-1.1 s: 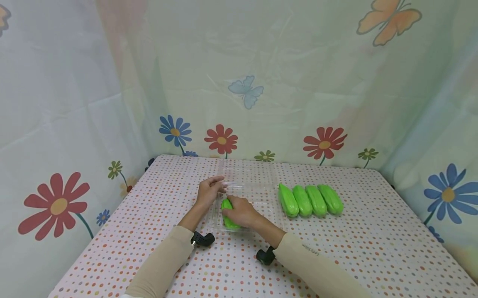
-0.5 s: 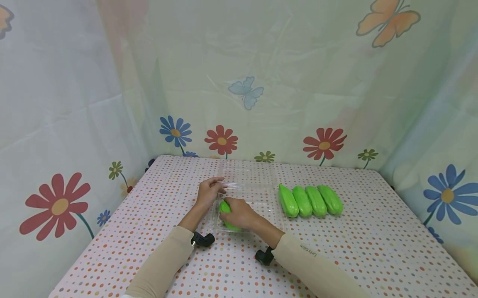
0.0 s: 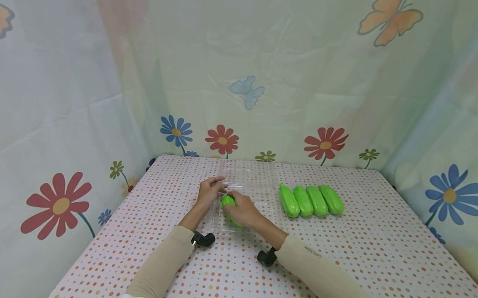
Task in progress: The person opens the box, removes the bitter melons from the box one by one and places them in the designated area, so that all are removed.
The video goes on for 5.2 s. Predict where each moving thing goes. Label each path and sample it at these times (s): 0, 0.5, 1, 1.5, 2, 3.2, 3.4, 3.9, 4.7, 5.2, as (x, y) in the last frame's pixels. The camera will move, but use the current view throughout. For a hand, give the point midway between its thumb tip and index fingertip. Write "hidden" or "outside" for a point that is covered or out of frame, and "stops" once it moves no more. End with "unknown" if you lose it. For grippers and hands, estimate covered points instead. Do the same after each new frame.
green bitter melon: (232, 211) (237, 205) (249, 198) (262, 193) (277, 190) (313, 185) (318, 183) (332, 183) (348, 186) (348, 192)
right hand: (236, 200) (244, 192) (256, 185) (268, 181) (283, 178) (323, 171) (328, 170) (343, 170) (362, 175) (363, 181)

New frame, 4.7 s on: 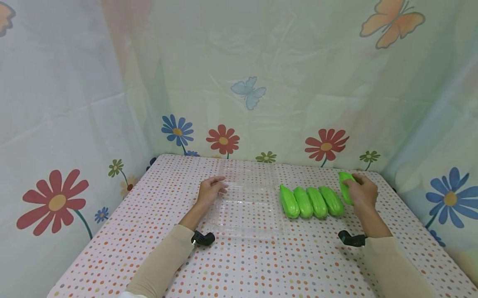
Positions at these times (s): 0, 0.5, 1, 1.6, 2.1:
green bitter melon: (349, 188) (348, 193) (347, 197) (345, 201) (344, 202)
right hand: (362, 176) (364, 183) (360, 187) (358, 191) (357, 191)

